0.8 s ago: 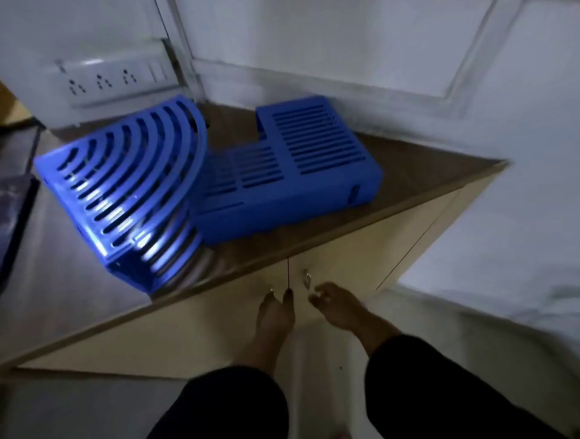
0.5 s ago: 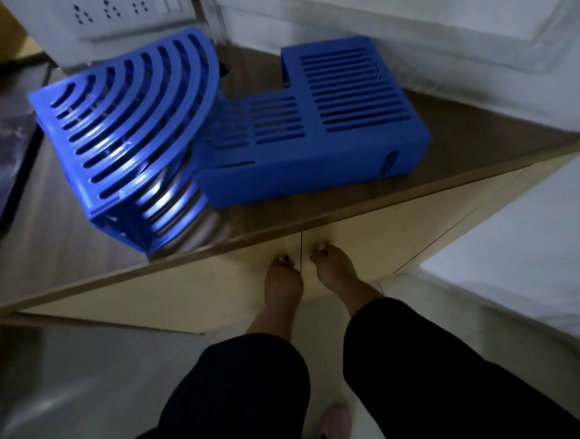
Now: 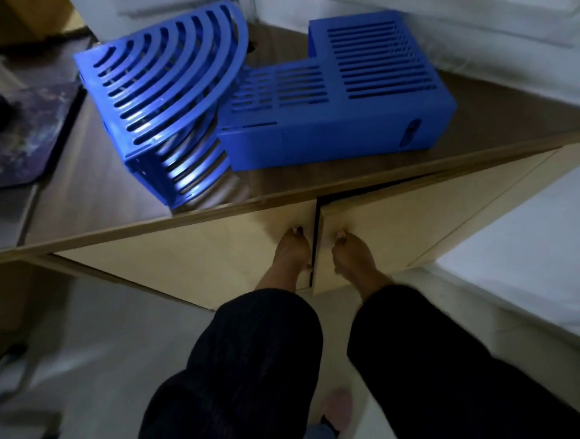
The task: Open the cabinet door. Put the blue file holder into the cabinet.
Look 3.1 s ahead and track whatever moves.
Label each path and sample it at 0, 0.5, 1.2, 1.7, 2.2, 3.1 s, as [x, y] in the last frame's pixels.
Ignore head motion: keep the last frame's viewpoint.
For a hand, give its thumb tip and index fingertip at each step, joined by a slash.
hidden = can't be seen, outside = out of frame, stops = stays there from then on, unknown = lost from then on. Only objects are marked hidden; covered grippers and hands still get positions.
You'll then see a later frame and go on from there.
blue slotted plastic file holder: [258, 104] [258, 104] [258, 104] [258, 104] [258, 104] [284, 97]
light wooden cabinet door: [204, 255] [199, 305] [155, 376] [133, 391] [142, 295] [142, 295]
light wooden cabinet door: [408, 222] [437, 251] [458, 304] [477, 306] [459, 283] [459, 283]
left hand: [301, 239]/[293, 228] [287, 347]/[291, 339] [272, 401]/[259, 370] outside/[199, 430] [215, 274]/[175, 272] [194, 140]/[196, 147]
right hand: [339, 234]/[333, 235] [392, 315]/[382, 316] [468, 374]/[506, 328] [534, 424]/outside [471, 309]/[507, 273] [385, 91]/[405, 101]

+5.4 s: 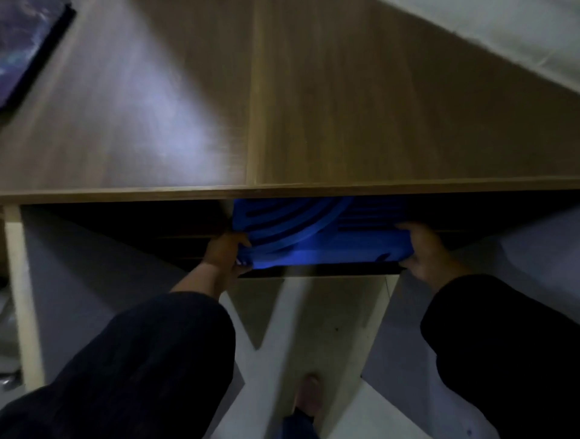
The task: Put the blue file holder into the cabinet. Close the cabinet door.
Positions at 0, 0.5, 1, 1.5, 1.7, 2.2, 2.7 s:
blue slotted plastic file holder: [319, 228] [315, 220] [311, 212] stops
light wooden cabinet door: [104, 290] [104, 290] [104, 290] [104, 290] [55, 388] [99, 354] [160, 296]
light wooden cabinet door: [471, 317] [471, 317] [471, 317] [471, 317] [492, 354] [465, 331] [433, 266]

